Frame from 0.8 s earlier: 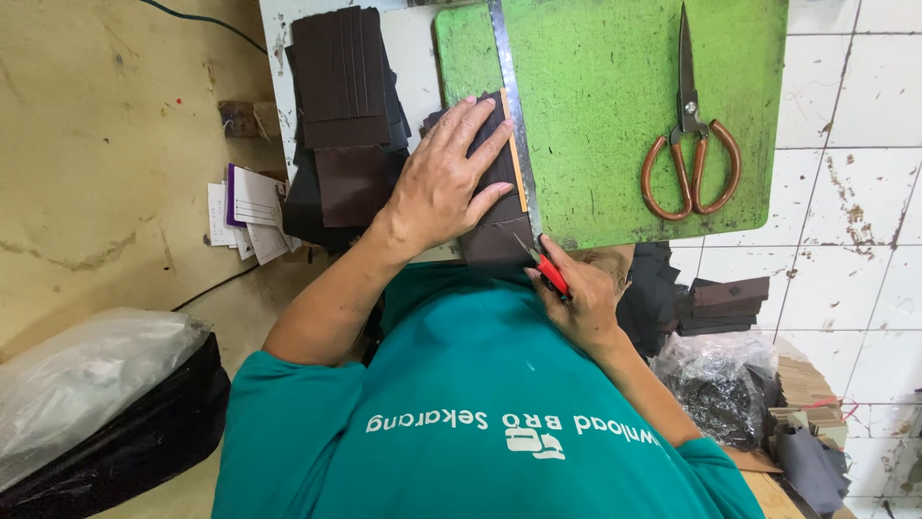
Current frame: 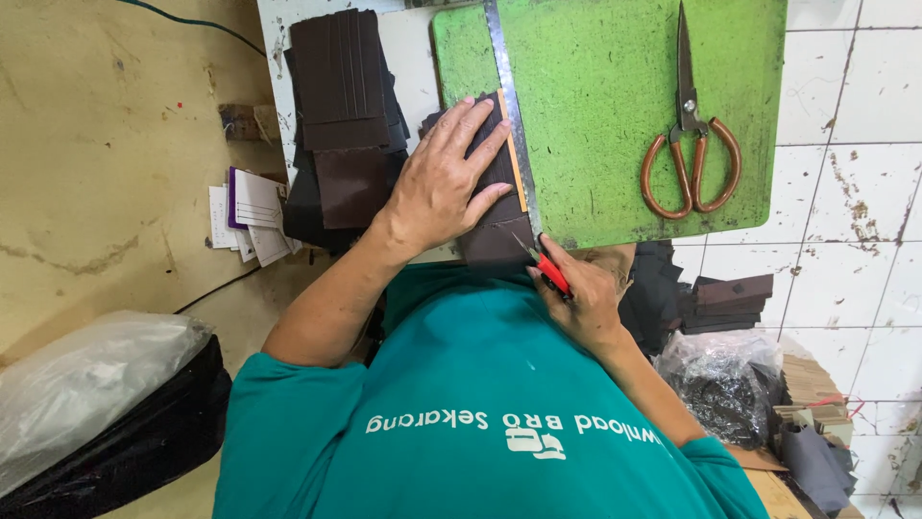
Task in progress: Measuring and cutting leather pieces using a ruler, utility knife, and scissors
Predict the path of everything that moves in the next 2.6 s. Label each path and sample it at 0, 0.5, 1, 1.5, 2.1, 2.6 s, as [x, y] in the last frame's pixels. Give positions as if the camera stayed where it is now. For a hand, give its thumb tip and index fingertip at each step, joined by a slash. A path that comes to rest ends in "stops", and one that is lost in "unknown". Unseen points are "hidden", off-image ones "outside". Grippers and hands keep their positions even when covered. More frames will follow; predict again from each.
left hand: [510, 186]/[510, 126] [510, 187]/[505, 122] [508, 188]/[506, 122] [508, 189]/[508, 124] [535, 214]/[511, 125] [535, 211]/[512, 126]

